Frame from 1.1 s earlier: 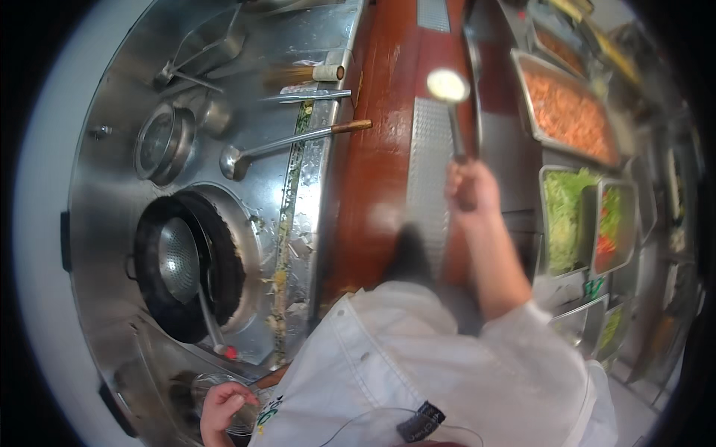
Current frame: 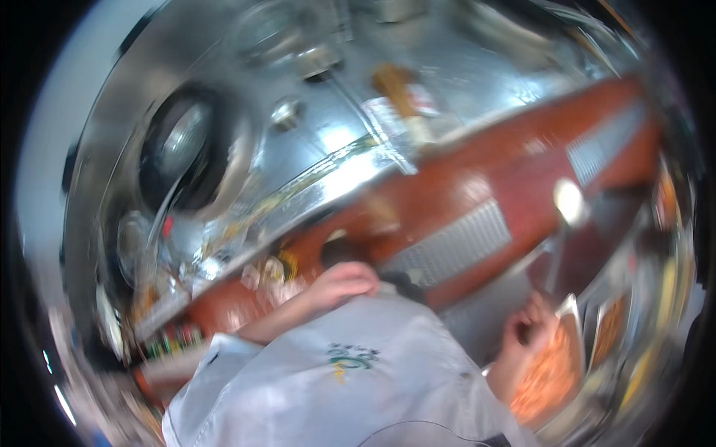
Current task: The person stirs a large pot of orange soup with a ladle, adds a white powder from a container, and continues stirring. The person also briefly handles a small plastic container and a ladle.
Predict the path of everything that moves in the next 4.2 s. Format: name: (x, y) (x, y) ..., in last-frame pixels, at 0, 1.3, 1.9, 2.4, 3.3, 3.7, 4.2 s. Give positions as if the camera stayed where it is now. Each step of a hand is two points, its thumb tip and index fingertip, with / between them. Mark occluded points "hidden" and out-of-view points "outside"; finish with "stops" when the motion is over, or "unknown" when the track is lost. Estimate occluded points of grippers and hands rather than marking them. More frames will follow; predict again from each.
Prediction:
long-handled metal ladle: (556, 255) (650, 192) (657, 164) (664, 129) hidden hidden hidden
left hand: (367, 286)/(375, 289) (538, 138)/(537, 137) (619, 119)/(618, 119) (638, 95)/(638, 102) (614, 50)/(614, 51) (621, 41)/(618, 41) (624, 68)/(623, 69)
right hand: (544, 311)/(543, 283) (640, 220)/(640, 216) (658, 192)/(653, 184) (666, 150)/(663, 144) unknown

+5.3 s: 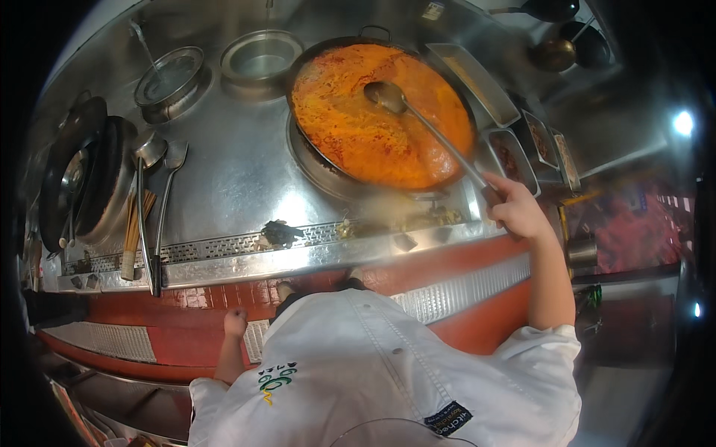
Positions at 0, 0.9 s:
long-handled metal ladle: (436, 134) (487, 137)
left hand: (242, 312)/(245, 314) (308, 333)/(305, 334)
right hand: (494, 212)/(481, 177) (526, 177)/(507, 165)

